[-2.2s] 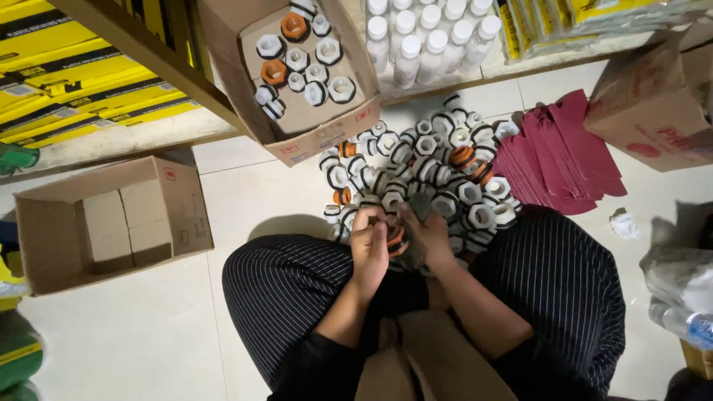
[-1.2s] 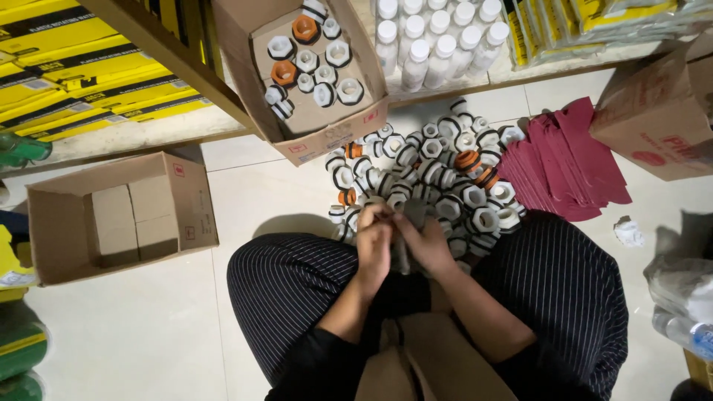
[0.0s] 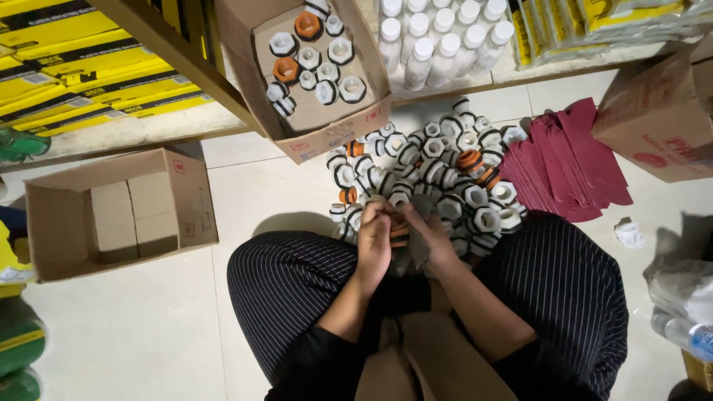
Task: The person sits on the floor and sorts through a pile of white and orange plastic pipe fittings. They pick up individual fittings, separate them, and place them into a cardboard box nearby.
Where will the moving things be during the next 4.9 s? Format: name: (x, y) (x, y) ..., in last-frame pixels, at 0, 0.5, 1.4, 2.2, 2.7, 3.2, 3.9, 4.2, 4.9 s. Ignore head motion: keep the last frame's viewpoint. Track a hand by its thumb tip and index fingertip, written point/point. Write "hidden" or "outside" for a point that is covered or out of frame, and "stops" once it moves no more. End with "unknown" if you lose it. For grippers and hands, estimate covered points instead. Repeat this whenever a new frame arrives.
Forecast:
grey wiping cloth: (417, 239) (412, 247) (419, 218) (412, 223) (429, 222) (406, 223) (424, 208) (417, 218) (414, 219)
large orange pipe fitting: (398, 231) (399, 229) (395, 217) (393, 211) (405, 215) (389, 208) (328, 29) (342, 36) (342, 36)
left hand: (387, 218)/(400, 234) (379, 213)/(404, 227) (391, 212)/(400, 230) (395, 216)/(396, 231) (407, 219)/(406, 237) (387, 209)/(397, 225) (350, 136)/(353, 141) (339, 216)/(328, 202) (367, 211)/(364, 192)
right hand: (409, 208)/(406, 210) (414, 206)/(402, 214) (414, 196)/(435, 187) (404, 214)/(421, 199) (432, 191)/(440, 187) (402, 221)/(416, 204) (419, 206)/(433, 192) (412, 205)/(434, 190) (415, 204)/(433, 184)

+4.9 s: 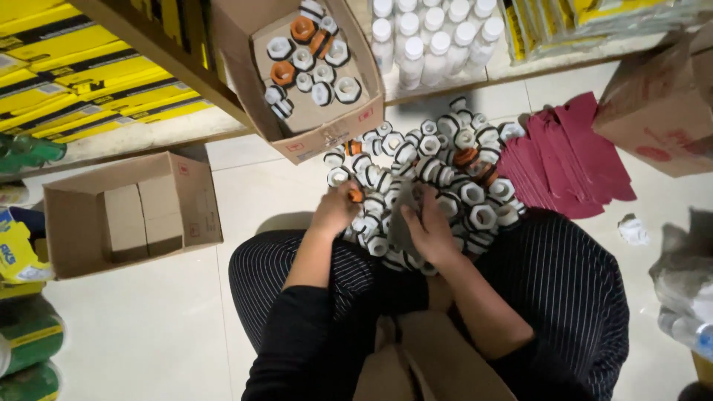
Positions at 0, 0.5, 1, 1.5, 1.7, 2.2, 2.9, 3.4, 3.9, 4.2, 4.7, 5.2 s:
grey wiping cloth: (403, 217) (400, 232) (396, 243) (401, 228) (408, 229) (395, 231) (384, 249) (399, 222) (399, 240) (388, 226) (405, 222) (411, 217)
small orange pipe fitting: (354, 195) (378, 207) (390, 213) hidden hidden hidden (377, 215) (383, 209) (390, 224) (379, 219) (372, 220) (335, 161)
left hand: (362, 211)/(359, 192) (368, 196)/(379, 201) (380, 203)/(393, 200) (386, 209)/(393, 206) (400, 213)/(405, 212) (383, 210)/(390, 206) (359, 200)/(373, 209) (366, 196)/(377, 196) (378, 214)/(387, 215) (369, 202)/(379, 214) (375, 189)/(372, 219) (346, 175)/(357, 190)
right hand: (402, 202)/(423, 182) (397, 213)/(400, 202) (405, 212)/(407, 218) (394, 214)/(409, 202) (410, 201)/(416, 202) (389, 215)/(402, 216) (368, 218)/(394, 212) (392, 203)/(416, 192) (400, 198)/(413, 200) (377, 232)/(388, 204) (398, 211)/(407, 201) (405, 189)/(422, 187)

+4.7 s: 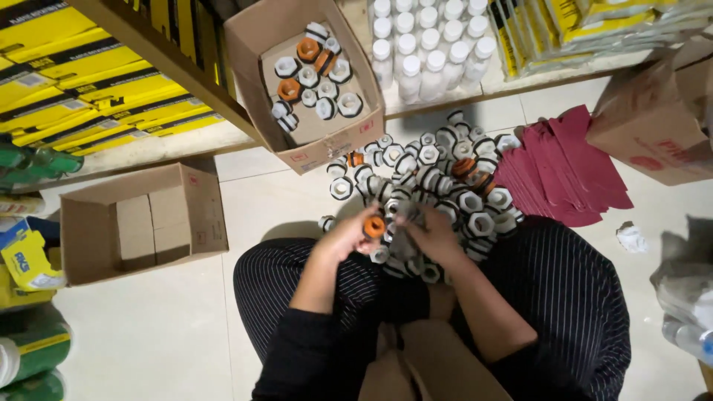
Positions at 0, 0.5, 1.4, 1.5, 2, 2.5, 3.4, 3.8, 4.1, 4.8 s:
grey wiping cloth: (405, 228) (411, 222) (398, 227) (399, 230) (404, 240) (402, 236) (419, 235) (407, 245) (423, 238) (407, 239)
small orange pipe fitting: (374, 227) (335, 165) (270, 60) stops
white fitting with black rings: hidden (350, 200) (384, 216) (389, 221) (392, 220) (393, 210) (405, 225) (399, 224) (408, 227) (399, 237)
left hand: (377, 196)/(373, 225) (349, 182)/(359, 197) (378, 208)/(380, 209) (385, 213)/(392, 209) (397, 215)/(394, 217) (395, 214)/(401, 212) (414, 235)/(414, 226) (402, 215)/(408, 222) (417, 238)/(416, 234) (388, 224)/(393, 239)
right hand: (398, 217)/(408, 208) (405, 195)/(422, 195) (395, 211)/(402, 200) (401, 215)/(409, 207) (410, 200)/(417, 208) (402, 207)/(421, 195) (419, 186)/(417, 184) (409, 207)/(399, 191) (428, 195)/(422, 183) (414, 196)/(421, 203)

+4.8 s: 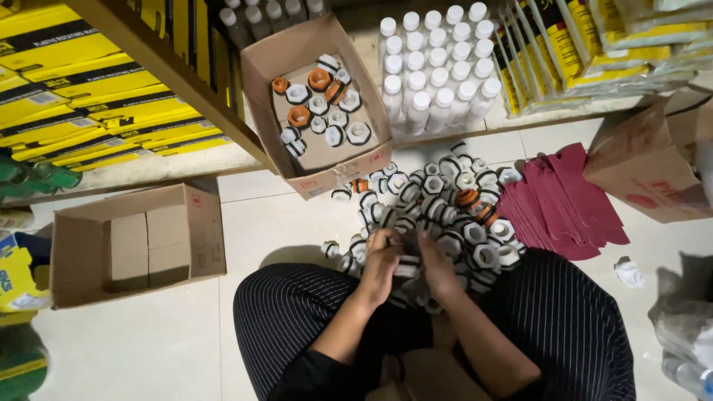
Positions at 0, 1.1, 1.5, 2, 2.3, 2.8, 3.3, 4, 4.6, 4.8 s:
grey wiping cloth: (413, 267) (419, 272) (412, 274) (406, 283) (406, 279) (414, 270) (408, 281) (434, 249) (398, 267) (394, 264)
white fitting with black rings: (407, 265) (413, 259) (411, 244) hidden hidden hidden hidden hidden hidden hidden
white fitting with black rings: hidden hidden hidden hidden hidden hidden (381, 202) (410, 235) (387, 244) (384, 243)
left hand: (396, 253)/(399, 267) (420, 265)/(409, 283) (399, 224)/(411, 228) (391, 211)/(388, 209) (381, 196)/(369, 176) (406, 176)/(388, 162) (391, 205)/(383, 196) (422, 245)/(409, 229) (379, 221)/(390, 236) (382, 215)/(393, 226)
right hand: (423, 226)/(426, 231) (432, 230)/(421, 243) (433, 231)/(424, 244) (423, 234)/(416, 245) (421, 235)/(414, 248) (423, 230)/(417, 245) (422, 238)/(415, 251) (446, 228)/(441, 223) (397, 256)/(392, 236) (391, 262)/(390, 251)

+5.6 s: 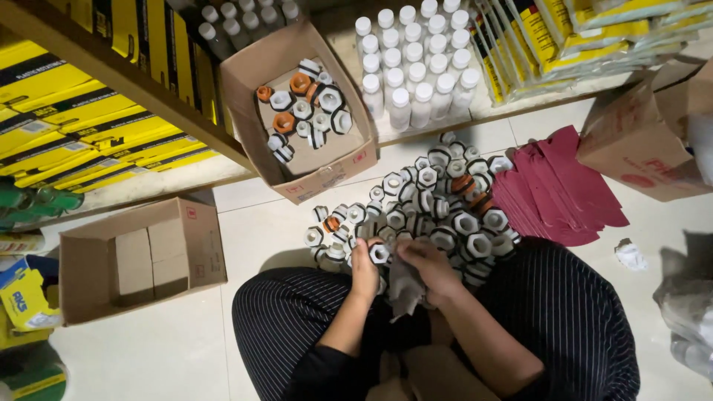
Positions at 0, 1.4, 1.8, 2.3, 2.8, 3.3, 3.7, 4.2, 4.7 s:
grey wiping cloth: (404, 284) (420, 270) (416, 256) (407, 272) (395, 274) (390, 275) (392, 272) (387, 262) (402, 270)
white fitting with black rings: (379, 253) (397, 250) (396, 235) (387, 241) (337, 159) (262, 111) stops
white fitting with black rings: (321, 213) (321, 213) (321, 213) (321, 213) (317, 212) (313, 212) (323, 212) (380, 242) (389, 248)
left hand: (356, 239)/(387, 245) (416, 260)/(400, 260) (389, 243)/(400, 244) (395, 248)/(394, 249) (340, 179)/(331, 164) (326, 226)/(305, 218) (328, 217)/(319, 218) (375, 238)/(378, 238) (375, 244)/(384, 241)
right hand: (400, 243)/(395, 244) (423, 222)/(414, 245) (437, 216)/(423, 222) (393, 233)/(397, 245) (387, 252)/(397, 259) (380, 253)/(384, 261) (379, 256)/(385, 247) (381, 261)/(388, 241) (409, 233)/(412, 239)

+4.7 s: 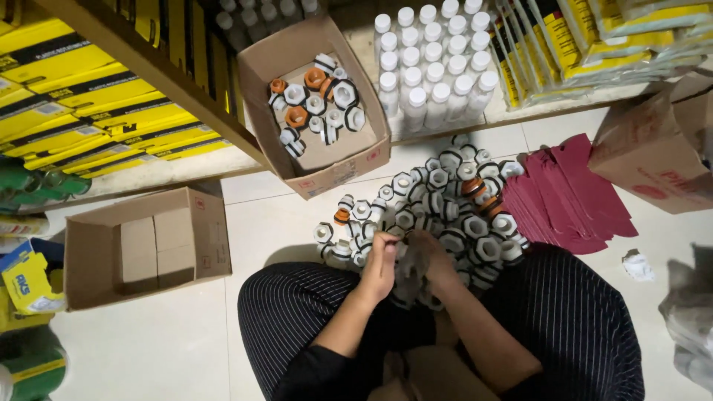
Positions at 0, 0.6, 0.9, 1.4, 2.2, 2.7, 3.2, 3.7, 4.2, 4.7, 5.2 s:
grey wiping cloth: (410, 270) (409, 267) (417, 264) (416, 263) (414, 264) (413, 262) (411, 261) (412, 251) (410, 259) stops
white fitting with black rings: (398, 247) (395, 247) (398, 253) (397, 256) (404, 246) (318, 79) (306, 91) stops
orange fitting with black ring: (342, 216) (342, 216) (342, 216) (342, 216) (342, 216) (342, 216) (343, 210) (380, 231) (397, 245) (395, 242) (391, 240)
left hand: (386, 243)/(395, 240) (406, 245)/(410, 234) (406, 263)/(411, 236) (406, 259)/(409, 240) (409, 252)/(410, 240) (321, 153)/(273, 126) (361, 213)/(335, 210) (374, 222)/(380, 231) (391, 244)/(403, 240) (391, 241)/(399, 230) (377, 238)/(388, 223)
right hand: (420, 234)/(421, 240) (423, 229)/(414, 234) (417, 228)/(422, 232) (424, 224)/(419, 247) (422, 235)/(409, 243) (418, 227)/(404, 231) (421, 230)/(409, 236) (423, 214)/(430, 217) (412, 238)/(409, 241) (404, 234)/(417, 236) (388, 240)/(400, 235)

